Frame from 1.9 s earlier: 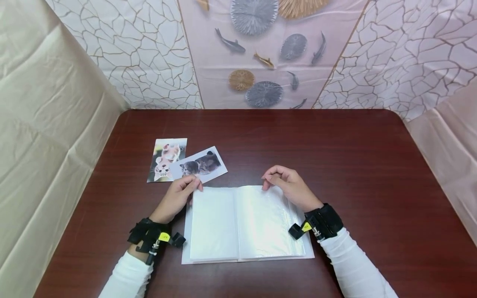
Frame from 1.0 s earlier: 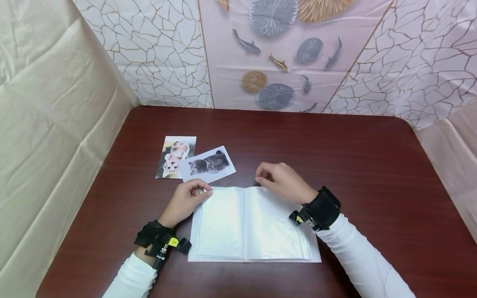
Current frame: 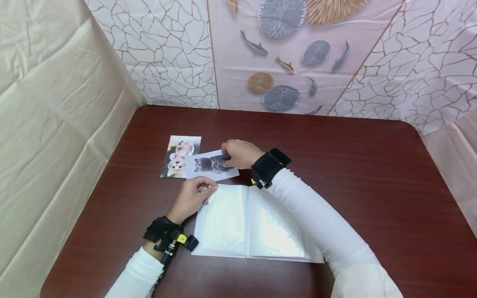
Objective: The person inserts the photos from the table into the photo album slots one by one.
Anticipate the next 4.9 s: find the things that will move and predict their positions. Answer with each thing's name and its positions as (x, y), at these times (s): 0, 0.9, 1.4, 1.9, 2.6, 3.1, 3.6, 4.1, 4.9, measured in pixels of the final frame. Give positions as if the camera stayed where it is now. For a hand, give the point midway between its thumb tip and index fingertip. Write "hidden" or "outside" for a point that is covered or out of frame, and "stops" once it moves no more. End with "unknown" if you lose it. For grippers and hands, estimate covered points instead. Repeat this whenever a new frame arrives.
gray cat photo: (212, 166) (210, 168) (218, 163) (232, 153) (243, 151) (244, 154) (244, 155) stops
right hand: (229, 160) (217, 163) (229, 155) (247, 149) (263, 152) (263, 157) stops

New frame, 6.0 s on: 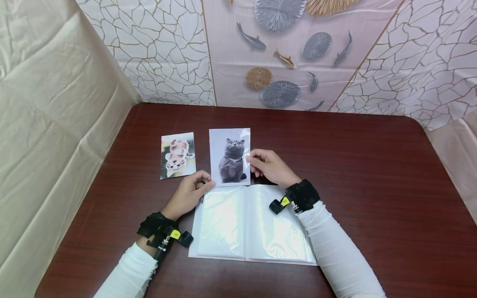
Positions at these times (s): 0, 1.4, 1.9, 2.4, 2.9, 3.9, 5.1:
right hand: (252, 163) (249, 176) (246, 170) (249, 178) stops

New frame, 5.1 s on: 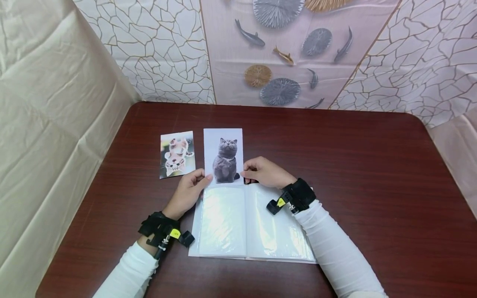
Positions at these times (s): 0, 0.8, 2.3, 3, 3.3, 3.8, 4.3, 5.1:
gray cat photo: (224, 158) (226, 160) (227, 164) (226, 168) (226, 171) (225, 173) (225, 176) (225, 181)
right hand: (248, 177) (249, 181) (247, 145) (247, 147) (247, 149) (245, 152) (244, 153) (243, 157)

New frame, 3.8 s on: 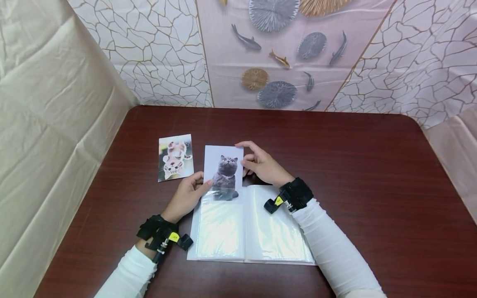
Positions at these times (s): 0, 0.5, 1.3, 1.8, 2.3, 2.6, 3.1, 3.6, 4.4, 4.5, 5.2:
gray cat photo: (223, 175) (223, 179) (223, 183) (223, 185) (223, 188) (223, 190) (222, 192) (223, 195) (223, 202) (223, 203) (223, 209)
left hand: (214, 184) (215, 184) (216, 183) (217, 183) (216, 183) (217, 183) (219, 179) (216, 171) (219, 176) (220, 176) (221, 180)
right hand: (243, 154) (242, 155) (241, 159) (239, 161) (239, 162) (239, 163) (240, 164) (240, 167) (241, 172) (241, 173) (241, 176)

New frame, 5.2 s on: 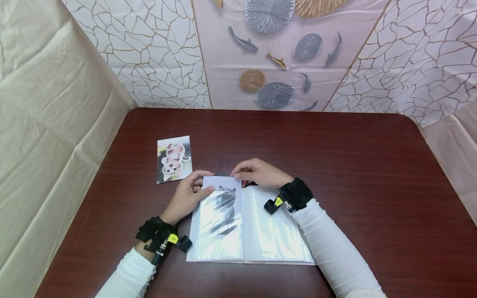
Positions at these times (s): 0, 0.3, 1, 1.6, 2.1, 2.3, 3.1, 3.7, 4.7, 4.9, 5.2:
gray cat photo: (221, 209) (221, 212) (221, 219) (220, 223) stops
pink and white kitten photo: (174, 159) (174, 159) (174, 159) (174, 159) (174, 159) (174, 159) (176, 159) (175, 158) (202, 159) (203, 165) (219, 164)
left hand: (219, 181) (220, 182) (220, 185) (220, 187) (218, 184) (215, 183) (176, 171) (172, 174) (184, 156) (189, 152) (205, 150)
right hand: (239, 177) (238, 178) (238, 179) (239, 180) (235, 186) (235, 188) (253, 196) (278, 196) (281, 192) stops

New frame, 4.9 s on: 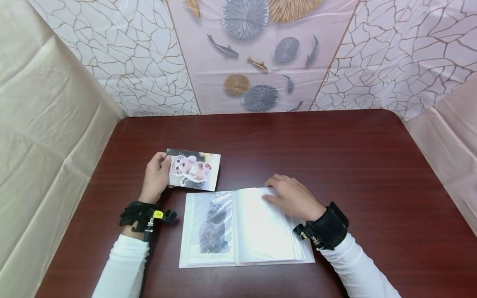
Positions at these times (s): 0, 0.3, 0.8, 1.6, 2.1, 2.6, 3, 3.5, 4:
pink and white kitten photo: (192, 170) (207, 168) (223, 161) (235, 153) (237, 160) (242, 157) (245, 160) (251, 162) (253, 160)
left hand: (177, 157) (194, 154) (212, 155) (221, 148) (222, 150) (231, 144) (235, 146) (243, 162) (245, 161)
right hand: (268, 192) (269, 191) (271, 190) (269, 190) (272, 189) (272, 187) (272, 186) (273, 185) (272, 180)

